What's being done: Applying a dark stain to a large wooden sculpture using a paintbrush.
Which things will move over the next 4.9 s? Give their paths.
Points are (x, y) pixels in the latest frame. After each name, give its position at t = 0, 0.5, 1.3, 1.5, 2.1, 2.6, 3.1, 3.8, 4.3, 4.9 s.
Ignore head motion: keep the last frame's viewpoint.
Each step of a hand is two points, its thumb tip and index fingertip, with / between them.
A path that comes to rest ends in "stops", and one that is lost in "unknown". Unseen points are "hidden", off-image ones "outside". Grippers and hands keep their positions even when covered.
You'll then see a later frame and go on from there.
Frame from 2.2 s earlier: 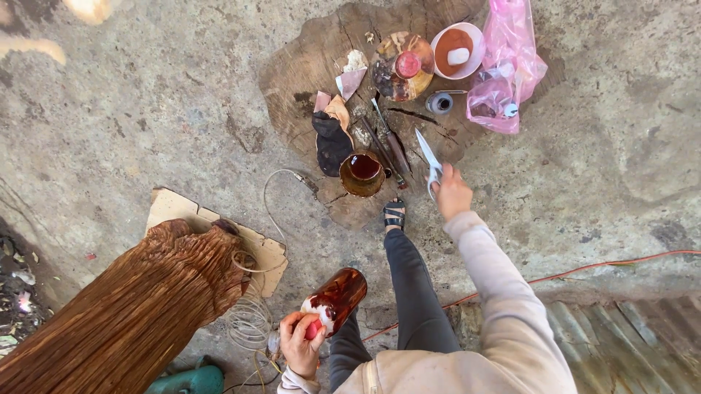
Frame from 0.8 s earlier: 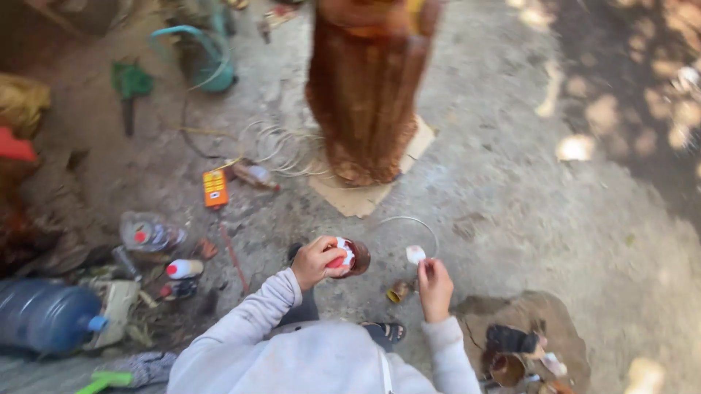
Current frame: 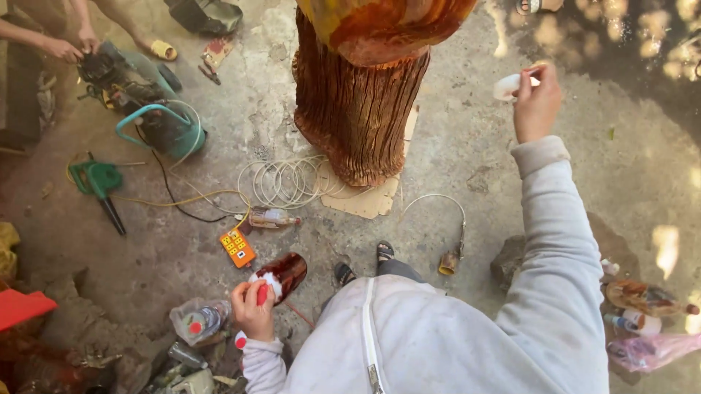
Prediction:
red-capped bottle of dark stain: (277, 279) (297, 243) (288, 214) (303, 200) (396, 220) (429, 244) (419, 240) (438, 237) (449, 238) (472, 204)
small white plastic scoop: (509, 86) (584, 28) (546, 5) hidden hidden hidden hidden hidden hidden hidden
long dark-handled paintbrush: (563, 297) (563, 297) (563, 297) (563, 297) (563, 297) (563, 297) (563, 297) (584, 322) (574, 306) (535, 371)
left hand: (267, 285)/(262, 282) (285, 251)/(278, 247) (272, 218)/(268, 213) (285, 196)/(284, 191) (386, 221)/(388, 205) (423, 243)/(424, 230) (412, 240)/(414, 232) (432, 236)/(432, 228) (442, 235)/(442, 228) (445, 174)/(452, 169)
right hand: (525, 71)/(527, 74) (613, 7)/(613, 12) (535, 23)/(548, 14) (461, 151)/(465, 141) (452, 349)/(451, 346) (532, 322)/(531, 319) (556, 310)/(554, 307) (582, 318)/(583, 320) (567, 301)/(569, 301) (533, 364)/(531, 366)

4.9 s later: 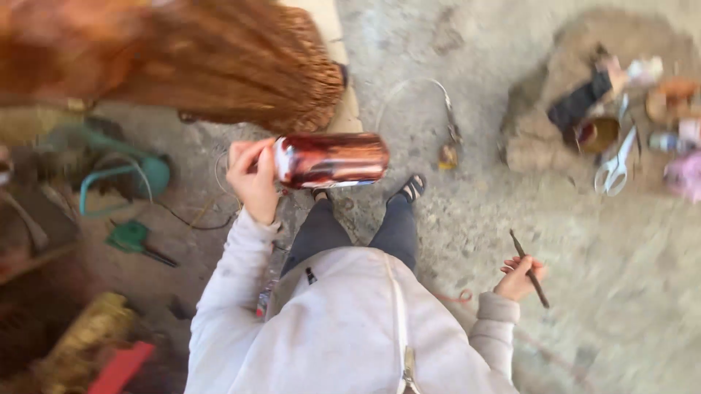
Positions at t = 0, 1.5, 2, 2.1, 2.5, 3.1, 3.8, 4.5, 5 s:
red-capped bottle of dark stain: (329, 160) (196, 177) (152, 168) (148, 167) (164, 169) (178, 161) (186, 163) (188, 159) (191, 159)
long dark-handled paintbrush: (529, 269) (314, 203) (241, 157) (222, 156) (138, 152) (165, 135) (107, 156) (162, 177) (26, 152)
left hand: (269, 148)/(270, 140) (93, 195)/(89, 190) (60, 177)/(52, 174) (63, 175)/(53, 172) (88, 166)/(78, 163) (108, 157)/(102, 153) (121, 157)/(112, 152) (124, 154)/(115, 149) (126, 152)/(121, 148)
right hand: (532, 256)/(531, 259) (157, 244)/(163, 238) (23, 202)/(29, 178) outside outside outside outside (77, 169)/(76, 152) outside

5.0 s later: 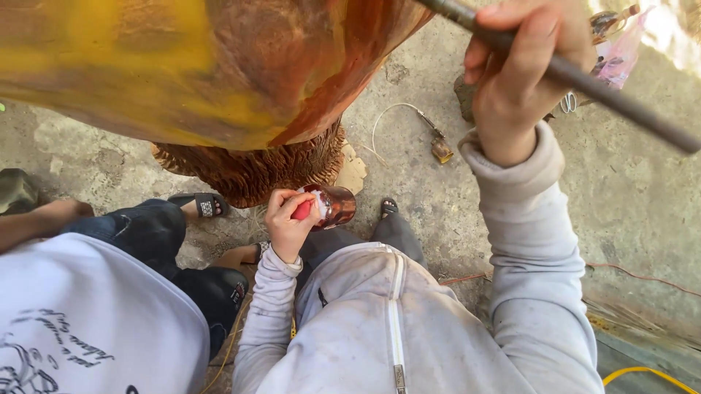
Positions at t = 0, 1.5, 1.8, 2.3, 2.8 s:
red-capped bottle of dark stain: (328, 206) (452, 84) (493, 35) (502, 20) (498, 22)
long dark-handled paintbrush: (542, 60) (516, 162) (523, 122) (517, 112) (517, 112)
left hand: (313, 200)/(311, 195) (489, 72)/(492, 66) (525, 31)/(532, 25) (527, 11)/(545, 0) (491, 95)/(494, 79)
right hand: (541, 17)/(489, 19) (504, 164)/(520, 157) (506, 128)/(529, 120) (505, 127)/(518, 119) (498, 174)/(509, 168)

